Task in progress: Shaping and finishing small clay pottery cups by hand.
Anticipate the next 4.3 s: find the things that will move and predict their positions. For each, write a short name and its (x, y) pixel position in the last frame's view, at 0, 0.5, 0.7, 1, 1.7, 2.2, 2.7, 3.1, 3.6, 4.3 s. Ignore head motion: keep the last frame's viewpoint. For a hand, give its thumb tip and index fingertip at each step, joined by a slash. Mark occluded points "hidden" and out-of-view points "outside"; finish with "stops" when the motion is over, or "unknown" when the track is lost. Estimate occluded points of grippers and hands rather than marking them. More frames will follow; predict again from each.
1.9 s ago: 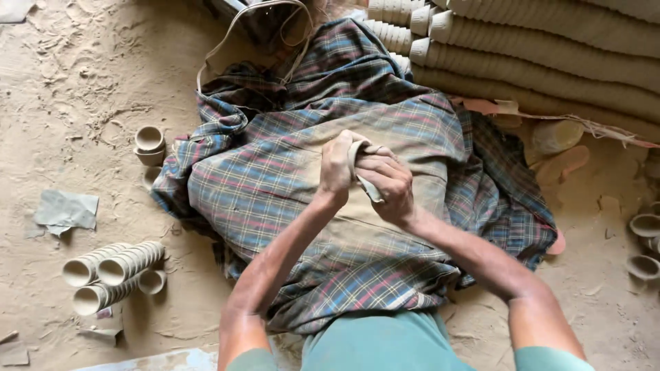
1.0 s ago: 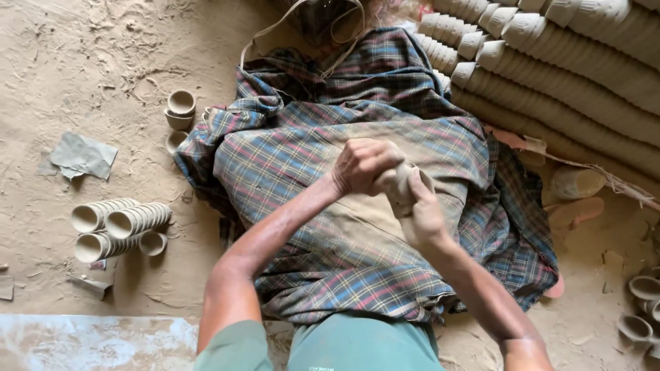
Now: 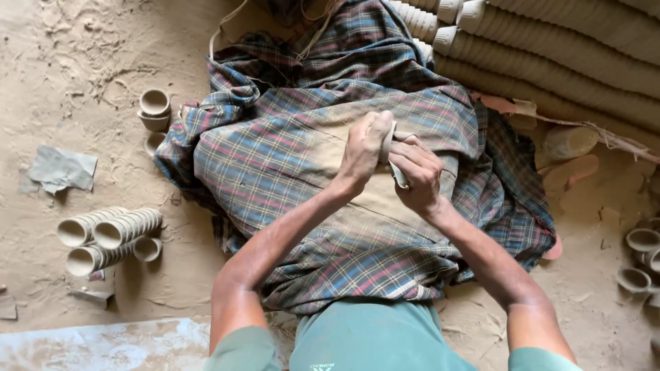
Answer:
small clay cup: (384, 140) (385, 152) (380, 140) (381, 139) (389, 163) (376, 146) (359, 142) (347, 144) (367, 152) (373, 162)
grey sandpaper piece: (399, 173) (398, 169) (395, 175) (395, 162) (403, 181) (386, 175) (394, 151) (428, 160) (392, 169) (393, 179)
left hand: (386, 118)/(391, 131) (387, 143)/(393, 133) (376, 119)/(389, 131) (372, 120)/(382, 127) (395, 160)/(390, 143) (372, 119)/(379, 138) (370, 156)/(363, 143) (335, 125)/(358, 130) (359, 136)/(369, 132) (378, 170)/(379, 158)
right hand: (387, 158)/(388, 153) (405, 162)/(394, 182) (381, 164)/(381, 152) (387, 161)/(384, 173) (411, 150)/(400, 169) (380, 168)/(373, 155) (412, 139)/(395, 131) (417, 161)/(411, 140) (380, 168)/(372, 174) (398, 151)/(377, 152)

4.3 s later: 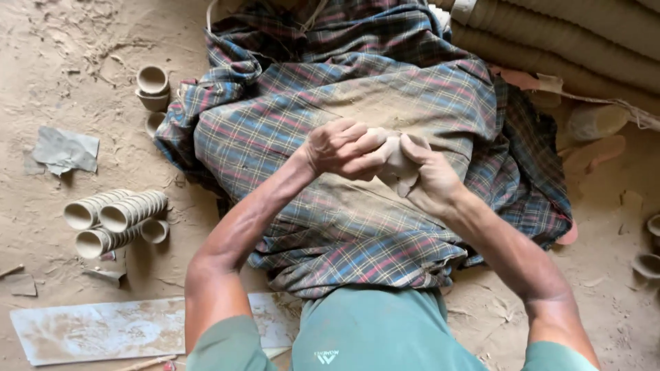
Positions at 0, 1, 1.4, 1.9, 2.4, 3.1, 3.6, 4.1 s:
small clay cup: (379, 147) (360, 132) (370, 118) (376, 92) (370, 105) (379, 118) (373, 143) (378, 149)
grey sandpaper piece: (401, 165) (396, 148) (373, 156) (380, 136) (375, 148) (390, 143) (386, 174) (395, 185)
left hand: (385, 156)/(386, 143) (361, 112)/(371, 117) (374, 110)/(376, 113) (381, 91)/(381, 90) (366, 91)/(378, 111) (378, 105)/(382, 105) (370, 126)/(381, 130) (378, 123)/(388, 127)
right hand: (407, 135)/(384, 137) (406, 146)/(394, 135) (363, 159)/(356, 143) (373, 133)/(369, 138) (367, 153)/(364, 142) (384, 133)/(375, 133) (375, 175)/(370, 162) (384, 171)/(384, 166)

